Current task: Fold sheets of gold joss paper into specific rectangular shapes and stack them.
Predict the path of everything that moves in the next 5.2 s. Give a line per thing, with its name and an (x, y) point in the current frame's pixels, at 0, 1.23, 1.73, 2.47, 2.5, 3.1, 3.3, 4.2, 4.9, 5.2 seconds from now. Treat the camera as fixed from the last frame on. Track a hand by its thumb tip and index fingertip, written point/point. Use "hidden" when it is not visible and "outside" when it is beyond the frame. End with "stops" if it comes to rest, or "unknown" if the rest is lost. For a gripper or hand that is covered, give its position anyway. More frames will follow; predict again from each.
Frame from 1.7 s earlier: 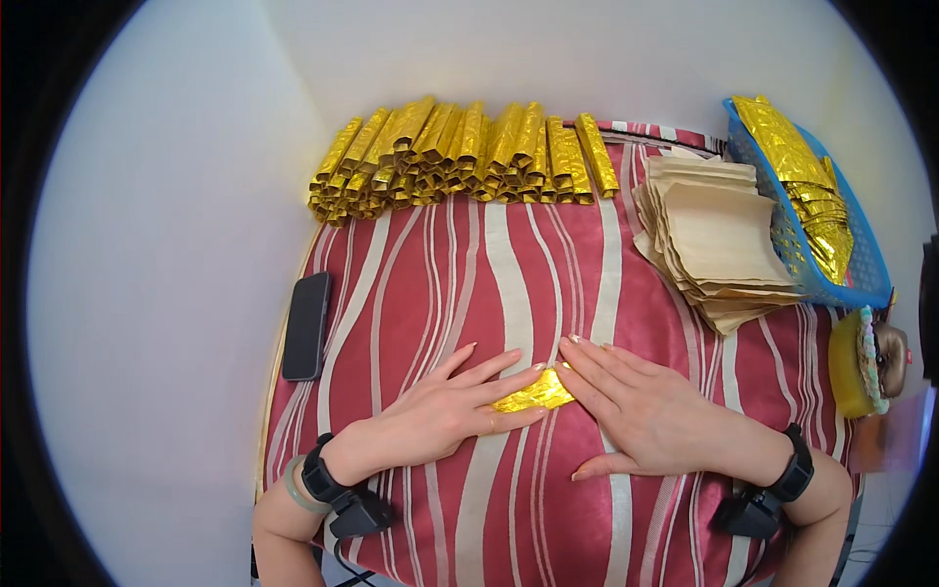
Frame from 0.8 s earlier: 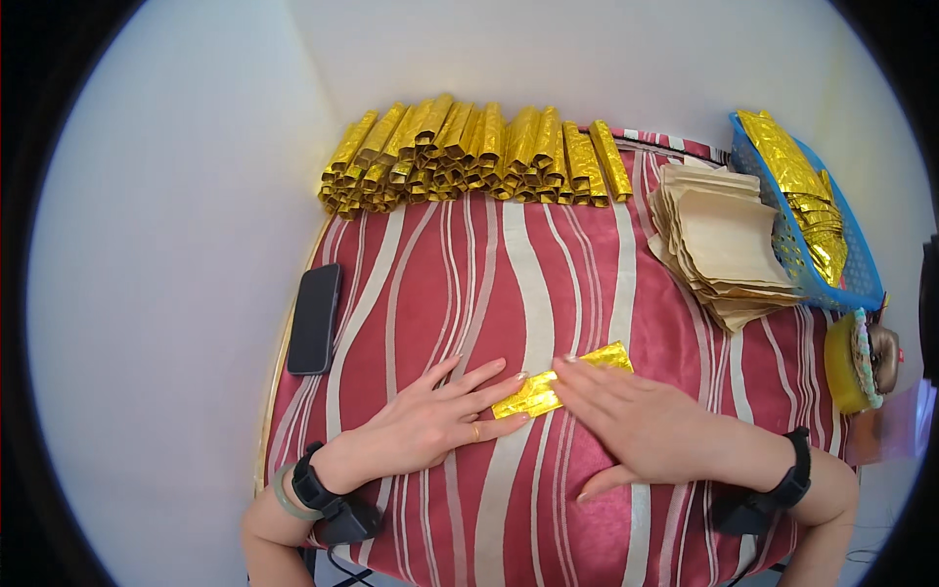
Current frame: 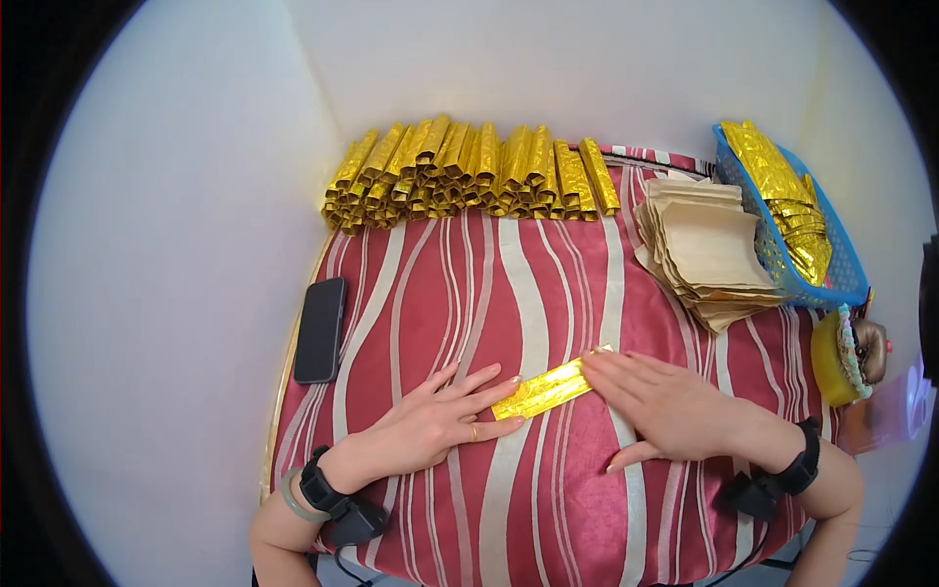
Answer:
left hand: (450, 434)/(521, 422) (512, 434)/(547, 399) (510, 432)/(525, 411) (504, 393)/(507, 384) (503, 391)/(506, 382) (496, 375)/(491, 356) (498, 388)/(484, 361) (497, 421)/(496, 412) (498, 417)/(500, 406) (509, 430)/(511, 418)
right hand: (603, 479)/(588, 372) (601, 458)/(589, 361) (610, 441)/(593, 359) (635, 396)/(622, 386) (634, 397)/(621, 388) (629, 396)/(613, 378) (628, 393)/(615, 379) (632, 393)/(615, 372) (620, 393)/(618, 383) (621, 396)/(625, 382)

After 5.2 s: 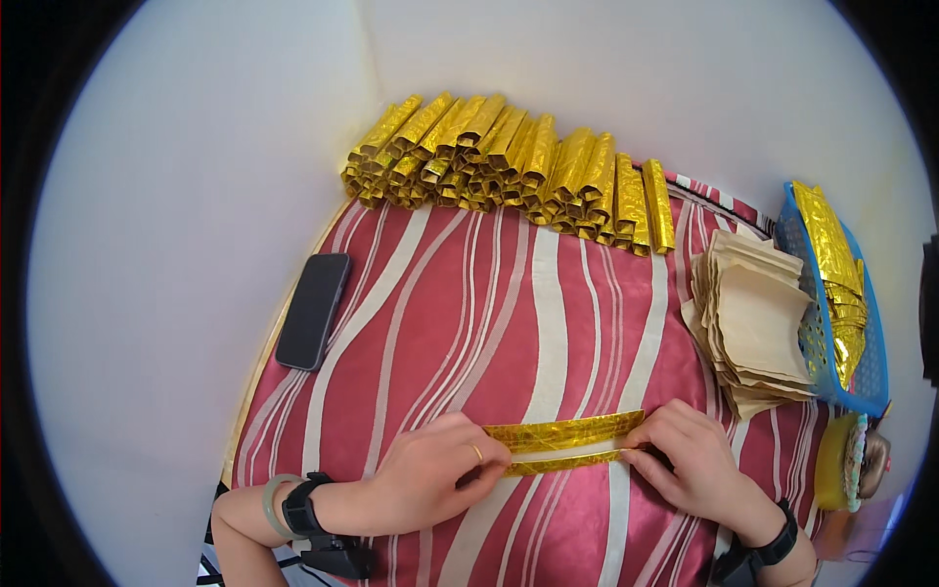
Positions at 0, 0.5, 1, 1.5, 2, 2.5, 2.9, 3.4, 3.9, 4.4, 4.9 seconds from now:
gold joss paper sheet: (562, 445) (562, 443) (564, 443) (566, 447) (560, 449) (559, 449) (558, 450) (560, 451) (560, 444) (572, 480) (554, 462)
left hand: (498, 469)/(503, 458) (503, 483)/(511, 472) (502, 482)/(514, 470) (507, 490)/(553, 470) (475, 514)/(506, 486) (467, 503)/(495, 475) (465, 505)/(494, 477) (460, 504)/(485, 474) (460, 504)/(474, 481) (554, 488)/(565, 425) (539, 458)/(563, 435)
right hand: (626, 457)/(634, 444) (619, 457)/(636, 441) (625, 456)/(636, 437) (624, 487)/(590, 457) (620, 484)/(578, 461) (610, 487)/(558, 465) (608, 486)/(556, 462) (648, 495)/(624, 454) (654, 473)/(639, 447) (569, 560)/(555, 553) (645, 452)/(630, 430)

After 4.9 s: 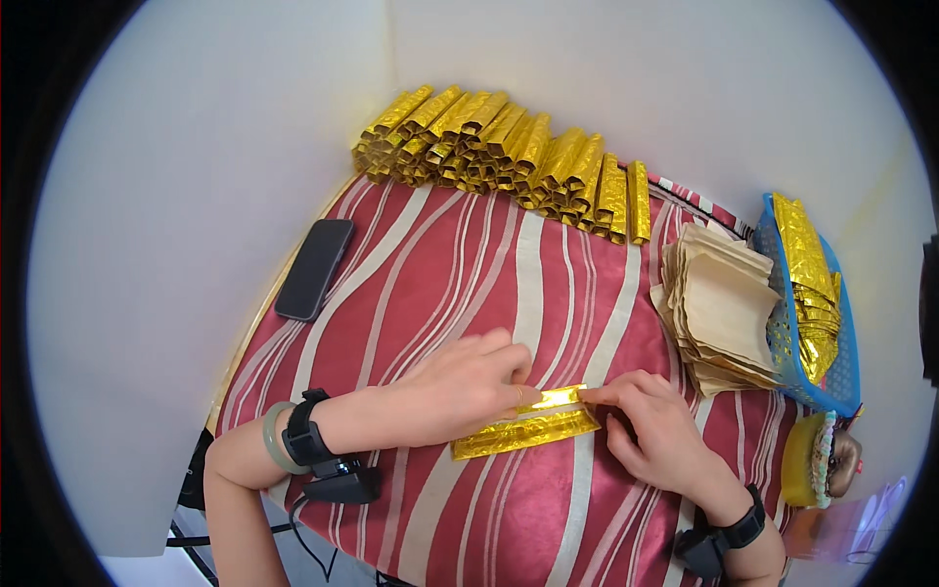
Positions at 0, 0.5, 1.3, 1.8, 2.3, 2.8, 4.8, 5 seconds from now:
left hand: (512, 418)/(535, 398) (470, 432)/(472, 416) (456, 451)/(463, 440) (471, 466)/(455, 452) (469, 444)/(475, 430) (463, 448)/(482, 438) (453, 460)/(492, 427) (457, 454)/(482, 432)
right hand: (612, 421)/(598, 398) (595, 439)/(600, 416) (598, 440)/(604, 423) (594, 425)/(602, 416) (591, 425)/(599, 413) (589, 420)/(599, 408) (534, 501)/(531, 412) (534, 499)/(531, 413)

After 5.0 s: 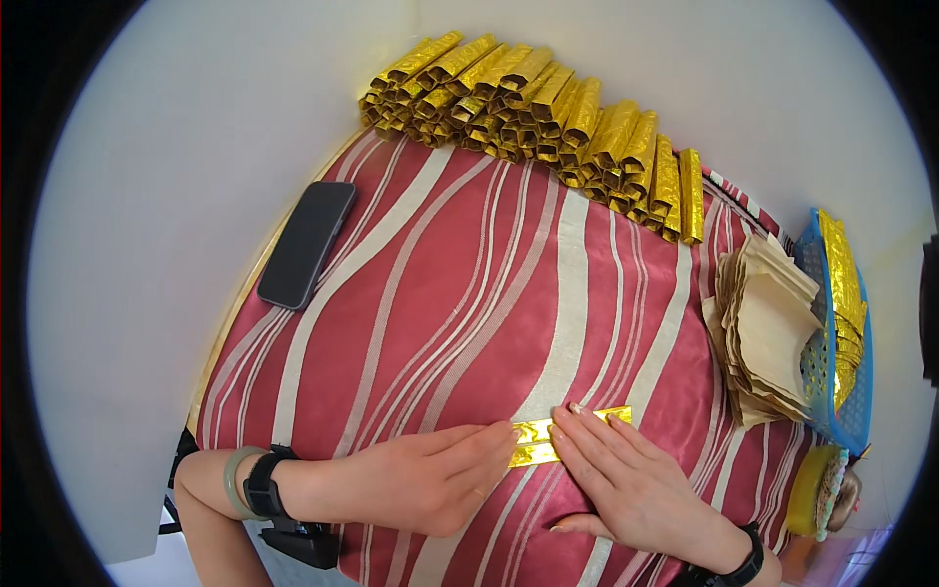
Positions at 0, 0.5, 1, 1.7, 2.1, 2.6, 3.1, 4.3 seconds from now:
left hand: (469, 476)/(499, 452) (489, 470)/(521, 457) (476, 483)/(520, 456) (465, 494)/(507, 461) (461, 488)/(487, 450) (469, 488)/(492, 447) (477, 492)/(503, 454) (494, 471)/(495, 451)
right hand: (551, 524)/(556, 432) (594, 470)/(569, 437) (591, 475)/(568, 443) (562, 539)/(587, 425) (570, 519)/(604, 408) (616, 434)/(608, 405) (619, 441)/(601, 411) (603, 452)/(589, 432)

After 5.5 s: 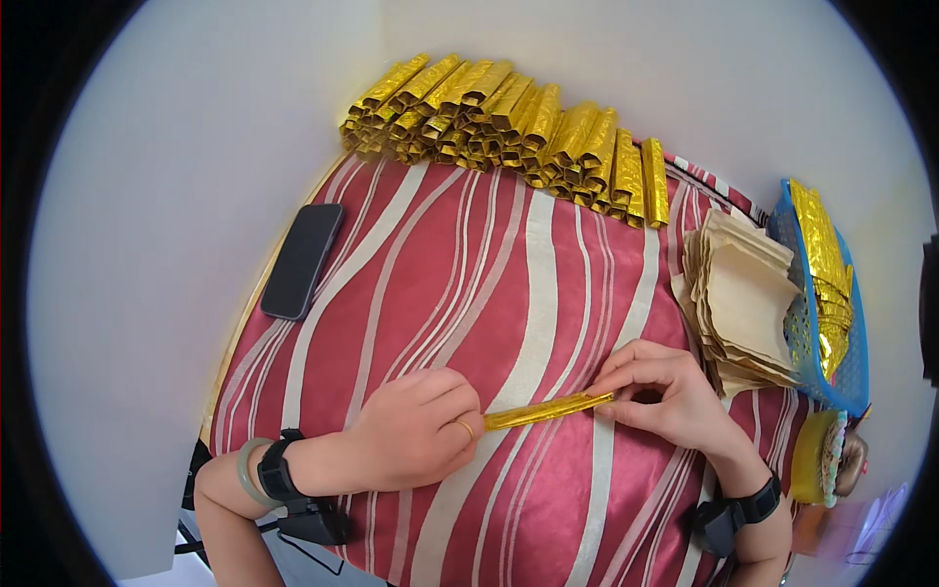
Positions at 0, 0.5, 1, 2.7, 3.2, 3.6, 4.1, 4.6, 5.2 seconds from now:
gold joss paper sheet: (544, 411) (544, 409) (544, 405) (533, 407) stops
left hand: (472, 437)/(474, 430) (485, 445)/(499, 430) (494, 433)/(540, 403) (470, 438)/(520, 420) (454, 444)/(493, 429) (462, 447)/(503, 432) (461, 448)/(500, 430) (427, 450)/(471, 437) (430, 453)/(474, 440)
right hand: (603, 413)/(596, 391) (606, 405)/(598, 388) (603, 411)/(587, 390) (549, 483)/(558, 375) (544, 477)/(565, 366) (549, 490)/(556, 379) (525, 507)/(537, 392) (555, 480)/(564, 376) (561, 489)/(574, 375)

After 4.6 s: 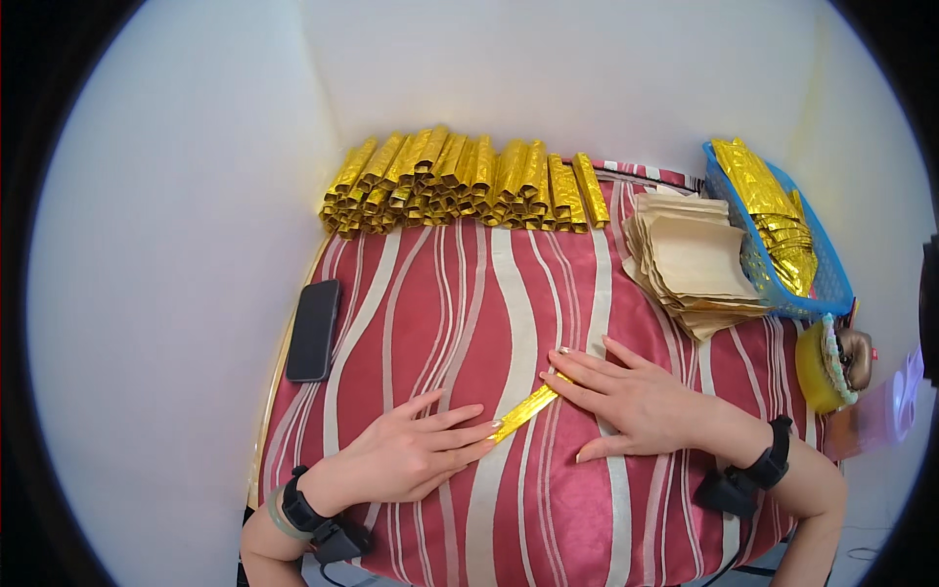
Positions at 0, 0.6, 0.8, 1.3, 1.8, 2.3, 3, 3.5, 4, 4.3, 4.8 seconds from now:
gold joss paper sheet: (531, 405) (532, 406) (543, 395) (529, 405) (529, 403) (570, 363) (584, 371) (573, 379) (573, 381) (580, 393) (577, 406)
left hand: (457, 467)/(491, 445) (460, 468)/(494, 447) (459, 465)/(492, 447) (456, 464)/(489, 446) (480, 449)/(489, 435) (546, 395)/(540, 368) (574, 384)/(573, 403) (538, 382)/(538, 388) (577, 369)/(587, 360) (568, 358)/(579, 344) (564, 356)/(572, 332)
right hand: (574, 462)/(555, 372) (582, 467)/(564, 369) (542, 518)/(513, 419) unknown

